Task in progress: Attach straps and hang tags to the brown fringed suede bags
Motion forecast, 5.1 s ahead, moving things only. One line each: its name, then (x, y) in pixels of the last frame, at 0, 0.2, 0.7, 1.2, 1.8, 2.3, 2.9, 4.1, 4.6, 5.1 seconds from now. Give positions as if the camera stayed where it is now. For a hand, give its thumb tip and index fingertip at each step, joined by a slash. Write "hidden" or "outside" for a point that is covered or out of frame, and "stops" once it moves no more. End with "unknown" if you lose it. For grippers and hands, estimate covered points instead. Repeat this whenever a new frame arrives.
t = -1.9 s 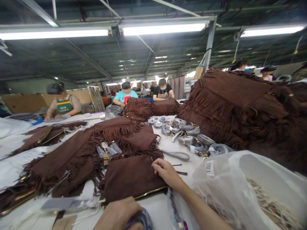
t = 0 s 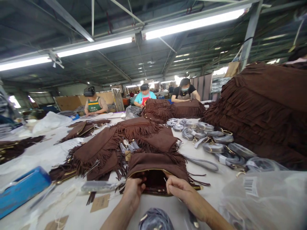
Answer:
coiled strap in plastic wrap: (156, 221) (156, 221) (156, 221) (156, 221) (156, 221) (156, 221) (156, 221) outside outside (144, 203)
right hand: (167, 187)/(171, 195) (168, 188)/(172, 196) (155, 179)/(161, 187) (150, 182)/(151, 190) (150, 182)/(149, 189) (148, 181)/(143, 184) (148, 182)/(141, 180) (144, 186)/(143, 189) (144, 189)/(143, 193) (143, 188)/(142, 193)

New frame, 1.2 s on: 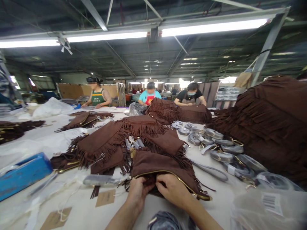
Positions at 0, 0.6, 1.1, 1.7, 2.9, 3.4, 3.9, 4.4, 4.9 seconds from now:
brown fringed suede bag: (163, 170) (164, 171) (164, 171) (165, 172) (167, 174) (170, 175) stops
coiled strap in plastic wrap: (164, 223) (164, 223) (164, 223) (164, 223) outside outside (159, 206) (153, 205) (154, 207)
left hand: (148, 181)/(146, 168) (149, 179)/(150, 173) (149, 180)/(150, 175) (150, 184)/(152, 178) outside outside (145, 173)/(144, 183) (140, 170)/(141, 175) (143, 168)/(144, 173)
right hand: (158, 183)/(159, 191) (159, 183)/(158, 191) (157, 182)/(151, 184) (157, 183)/(148, 179) (154, 187)/(152, 190) (155, 190)/(153, 194) (154, 189)/(153, 194) (153, 186)/(150, 191) (153, 185)/(149, 189)

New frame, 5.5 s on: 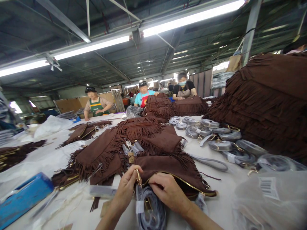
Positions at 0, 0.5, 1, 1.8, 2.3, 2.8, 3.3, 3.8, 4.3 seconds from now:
brown fringed suede bag: (167, 171) (169, 172) (167, 172) (166, 172) (165, 172) (163, 172) (164, 172) (163, 175) (160, 176)
coiled strap in plastic wrap: (151, 208) (152, 211) (155, 212) (156, 217) (158, 221) (160, 219) (161, 219) (158, 218) hidden
left hand: (138, 169)/(142, 174) (145, 171)/(143, 172) (143, 190)/(145, 186) (149, 188)/(148, 185) (146, 187)/(147, 195) (147, 187)/(149, 194) (147, 188)/(149, 194) (145, 188)/(150, 184) (148, 190)/(152, 198)
right hand: (152, 185)/(148, 190) (147, 189)/(145, 193) (148, 188)/(148, 194) (150, 184)/(152, 187) (149, 185)/(153, 184) (149, 185)/(154, 183) (151, 185)/(153, 192) (155, 227)/outside (180, 200)/(171, 196)

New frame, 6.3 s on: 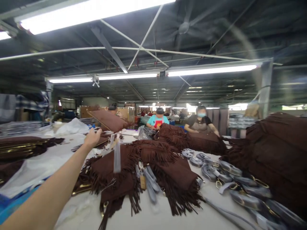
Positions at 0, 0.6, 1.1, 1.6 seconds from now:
brown fringed suede bag: (108, 120) (94, 142) stops
brown fringed suede bag: (113, 165) (119, 171) (182, 221) (179, 213)
left hand: (107, 129)/(104, 130) (115, 164)/(119, 165) (194, 218)/(203, 218) (134, 218)/(140, 219)

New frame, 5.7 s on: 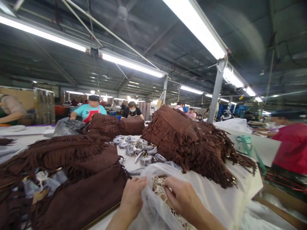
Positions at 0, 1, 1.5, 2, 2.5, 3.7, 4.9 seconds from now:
brown fringed suede bag: (84, 199) (84, 199) (90, 203) (90, 205) (86, 208) (85, 209) (84, 211)
translucent plastic bag of tags: (162, 195) (120, 188) stops
left hand: (137, 196)/(150, 185) outside outside outside outside outside outside
right hand: (166, 186)/(166, 191) outside outside outside outside outside outside

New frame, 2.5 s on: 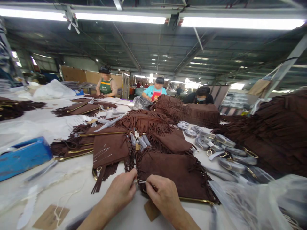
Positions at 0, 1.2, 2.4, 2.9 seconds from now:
brown paper hang tag: (152, 210) (153, 208) (156, 214) (157, 213)
left hand: (131, 184)/(134, 185) (131, 183)/(133, 184) (133, 193)/(136, 189) (132, 181)/(134, 187)
right hand: (150, 182)/(150, 190) (143, 181)/(144, 186) (145, 192)/(142, 196) (145, 191)/(140, 192)

